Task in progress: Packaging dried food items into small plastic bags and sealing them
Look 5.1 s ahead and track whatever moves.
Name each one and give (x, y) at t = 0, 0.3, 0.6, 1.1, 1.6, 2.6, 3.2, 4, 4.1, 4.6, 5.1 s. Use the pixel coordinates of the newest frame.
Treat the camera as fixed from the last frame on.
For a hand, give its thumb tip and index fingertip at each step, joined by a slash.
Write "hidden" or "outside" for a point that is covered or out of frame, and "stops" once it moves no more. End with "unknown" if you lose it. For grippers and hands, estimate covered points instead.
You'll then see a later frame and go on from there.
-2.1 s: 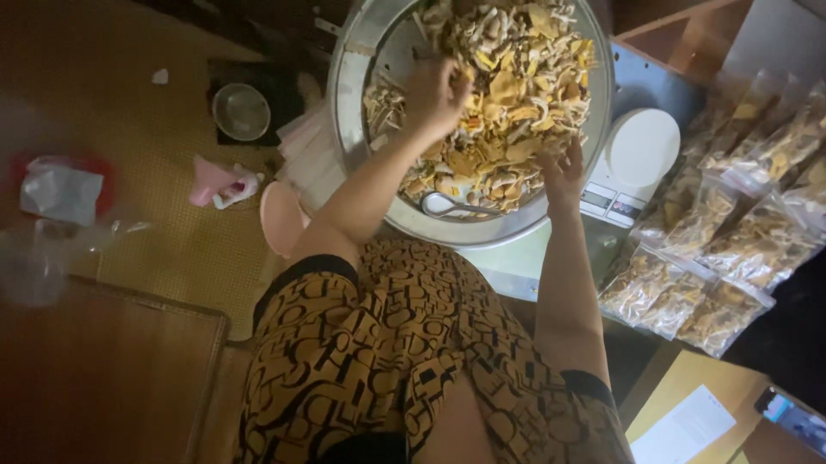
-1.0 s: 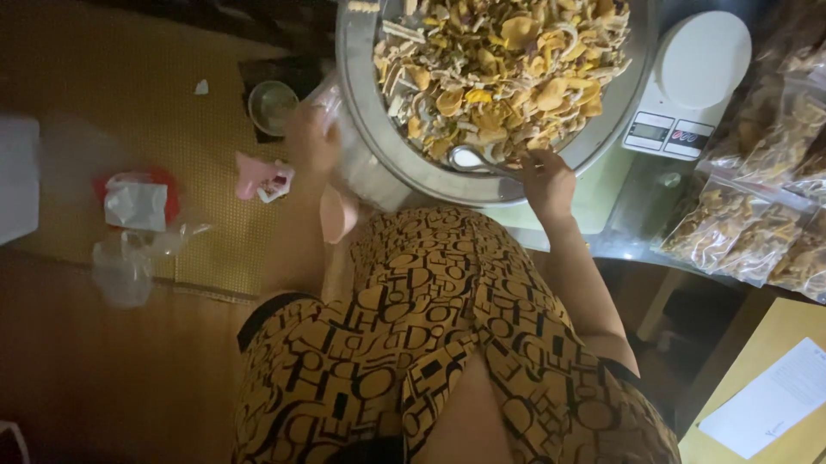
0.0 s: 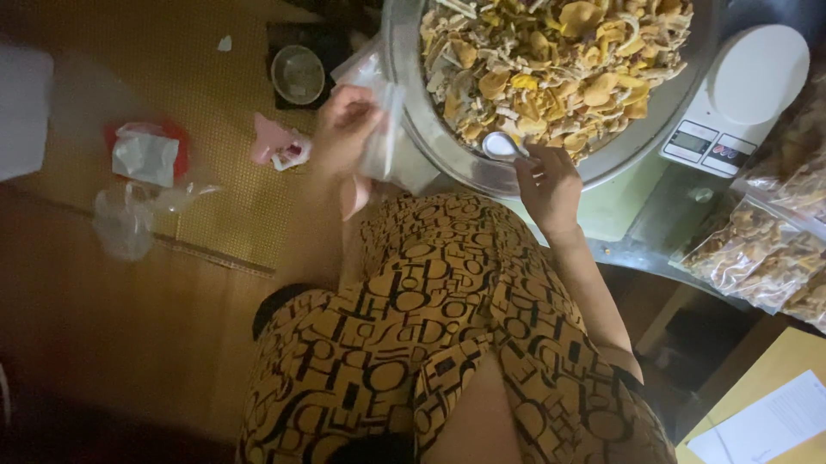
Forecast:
metal spoon: (512, 148) (517, 145) (517, 145) (517, 145) (517, 145) (517, 145) (517, 145) (512, 144) (512, 145) (503, 148) (534, 118)
small clear zip bag: (376, 126) (503, 158) (508, 147) (517, 155) (517, 168) (505, 168) (507, 149) (421, 135) (430, 136) (452, 145) (461, 144)
left hand: (386, 112)/(377, 100) (515, 171)/(517, 168) (524, 181)/(517, 179) (525, 177)/(527, 169) (518, 168)/(522, 157) (504, 159)/(508, 157) (503, 179)/(535, 151) (413, 118)/(424, 118) (421, 121)/(432, 121) (444, 131)/(457, 122) (445, 137)/(458, 125)
right hand: (522, 162)/(528, 145) (520, 165)/(517, 148) (550, 166)/(556, 143) (542, 172)/(525, 168) (546, 175)/(525, 179) (526, 172)/(509, 168) (504, 174)/(514, 147) (532, 174)/(557, 158) (530, 169)/(554, 167) (523, 148)/(523, 137) (570, 129)/(567, 127)

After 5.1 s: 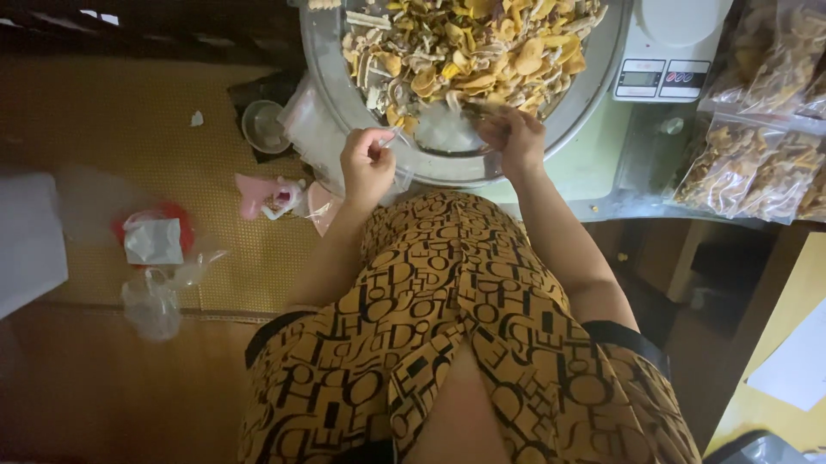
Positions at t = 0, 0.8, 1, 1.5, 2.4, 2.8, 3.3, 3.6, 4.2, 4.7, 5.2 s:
metal spoon: (475, 108) (485, 103) (465, 122) (467, 129) (499, 76) (487, 100) (476, 109) (459, 164) (475, 94) (505, 81) (458, 119)
small clear zip bag: (401, 155) (426, 131) (428, 131) (374, 138) (397, 138) (428, 123) (415, 119) (385, 127) (393, 132) (410, 125) (435, 124)
left hand: (385, 153)/(392, 138) (410, 128)/(413, 110) (414, 129)/(417, 110) (359, 131)/(354, 114) (381, 133)/(384, 111) (407, 117)/(412, 95) (399, 119)/(398, 97) (367, 126)/(363, 99) (375, 137)/(373, 109) (396, 126)/(395, 100) (413, 120)/(416, 99)
right hand: (508, 109)/(506, 108) (536, 110)/(523, 107) (501, 128)/(490, 127) (508, 128)/(496, 127) (533, 81)/(523, 76) (538, 102)/(523, 97) (511, 136)/(498, 121) (489, 154)/(478, 153) (504, 94)/(499, 93) (542, 77)/(531, 71) (478, 133)/(464, 118)

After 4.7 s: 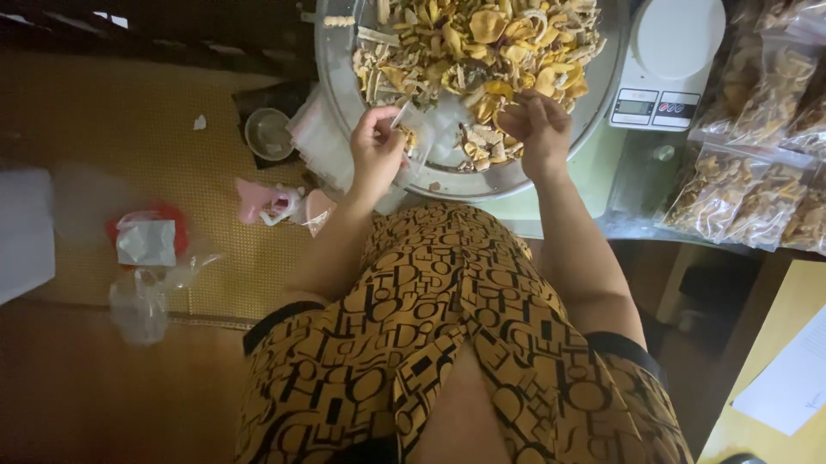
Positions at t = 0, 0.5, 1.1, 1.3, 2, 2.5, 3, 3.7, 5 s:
metal spoon: (503, 101) (458, 132) (468, 154) (465, 141) (498, 90) (514, 97) (444, 127) (400, 86) (466, 114)
small clear zip bag: (412, 137) (435, 136) (383, 141) (373, 138) (395, 139) (429, 126) (393, 136) (296, 147) (399, 133)
left hand: (398, 136)/(398, 112) (414, 132)/(418, 112) (363, 136)/(359, 112) (354, 138)/(351, 111) (378, 138)/(378, 111) (407, 121)/(409, 97) (375, 138)/(375, 110) (279, 157)/(264, 125) (378, 130)/(377, 103)
right hand: (538, 98)/(528, 93) (476, 147)/(464, 132) (500, 148)/(490, 143) (496, 127)/(490, 131) (530, 98)/(519, 92) (570, 103)/(554, 99) (485, 163)/(467, 154) (441, 98)/(426, 98) (521, 121)/(507, 115)

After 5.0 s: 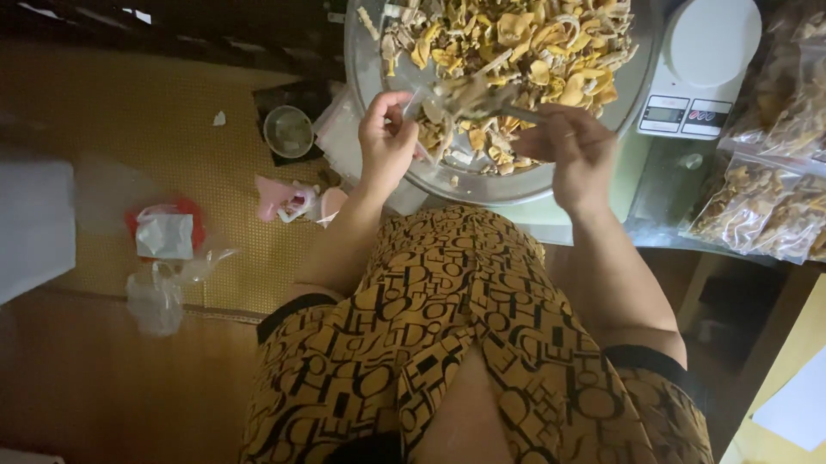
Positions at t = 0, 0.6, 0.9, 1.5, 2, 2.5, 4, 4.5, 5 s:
metal spoon: (501, 110) (490, 132) (398, 111) (403, 39) (469, 66) (540, 84) (531, 129) (557, 128) (478, 155)
small clear zip bag: (431, 128) (397, 133) (327, 131) (295, 139) (357, 140) (433, 114) (416, 144) (435, 138) (442, 138)
left hand: (410, 124)/(411, 98) (381, 128)/(376, 101) (307, 133)/(292, 106) (279, 131)/(269, 116) (346, 133)/(343, 102) (418, 110)/(421, 84) (400, 140)/(404, 112) (417, 135)/(420, 108) (418, 128)/(423, 105)
right hand: (556, 117)/(542, 110) (553, 146)/(536, 137) (448, 113)/(441, 111) (447, 69)/(434, 60) (503, 85)/(496, 79) (585, 93)/(573, 87) (565, 131)/(558, 125) (586, 127)/(573, 122) (483, 162)/(474, 145)

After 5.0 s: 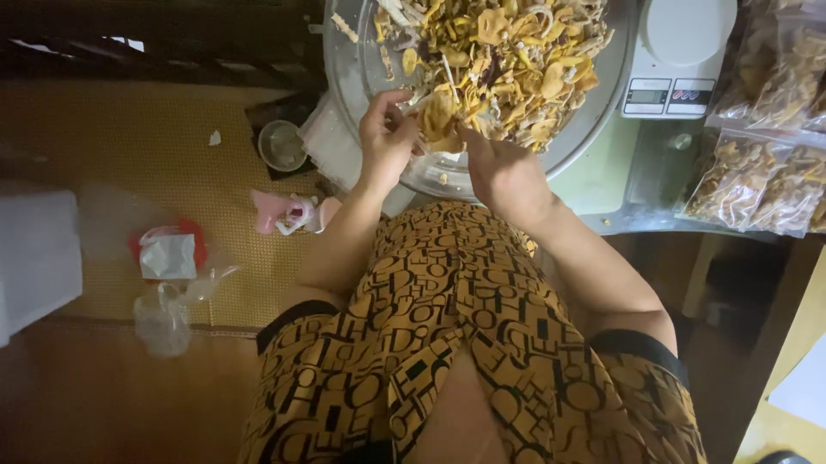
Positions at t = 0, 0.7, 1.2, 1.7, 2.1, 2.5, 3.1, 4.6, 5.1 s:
metal spoon: (458, 129) (528, 110) (466, 151) (432, 142) (401, 134) stops
small clear zip bag: (434, 129) (400, 126) (419, 125) (533, 133) outside outside outside (532, 166) (532, 180)
left hand: (409, 121)/(412, 98) (366, 106)/(368, 79) (404, 110)/(408, 77) (515, 143)/(530, 99) (427, 157)/(429, 128) (425, 166)/(419, 143) (440, 166)/(439, 146) (507, 139)/(517, 134) (500, 158)/(515, 150)
right hand: (476, 148)/(465, 132) (578, 131)/(567, 118) (495, 156)/(502, 140) (546, 127)/(540, 112) (683, 7)/outside (609, 76)/(622, 61) (588, 69)/(596, 77) (567, 153)/(576, 142) (560, 156)/(557, 162)

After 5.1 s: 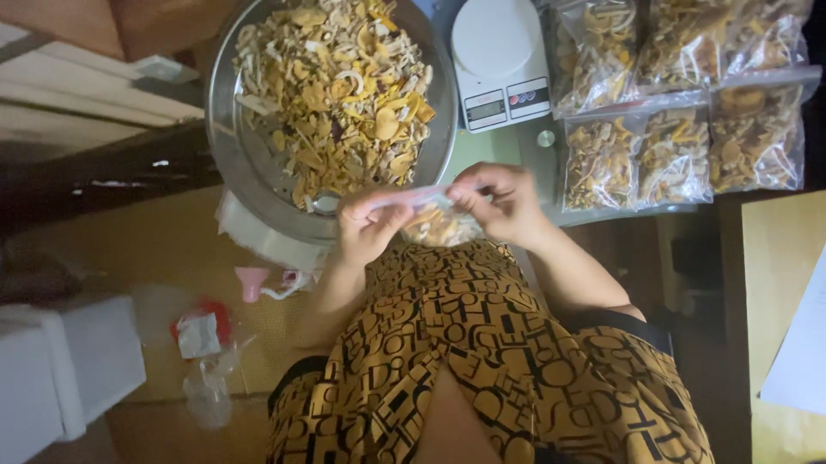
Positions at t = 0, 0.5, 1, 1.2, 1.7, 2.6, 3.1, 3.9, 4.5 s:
small clear zip bag: (436, 217) (423, 231) (426, 226) (425, 221) (422, 217) (403, 181) (402, 186) (533, 172) (685, 138)
left hand: (401, 206)/(412, 195) (409, 221)/(412, 214) (419, 215)/(415, 211) (421, 216)/(419, 212) (391, 199)/(402, 202) (424, 179)/(418, 169) (415, 171)/(419, 168) (389, 176)/(402, 176) (398, 182)/(410, 177)
right hand: (454, 189)/(455, 194) (428, 222)/(425, 221) (433, 208)/(436, 208) (427, 216)/(429, 213) (442, 199)/(443, 200) (432, 216)/(429, 199) (436, 199)/(438, 187) (551, 192)/(557, 176) (698, 164)/(703, 175)

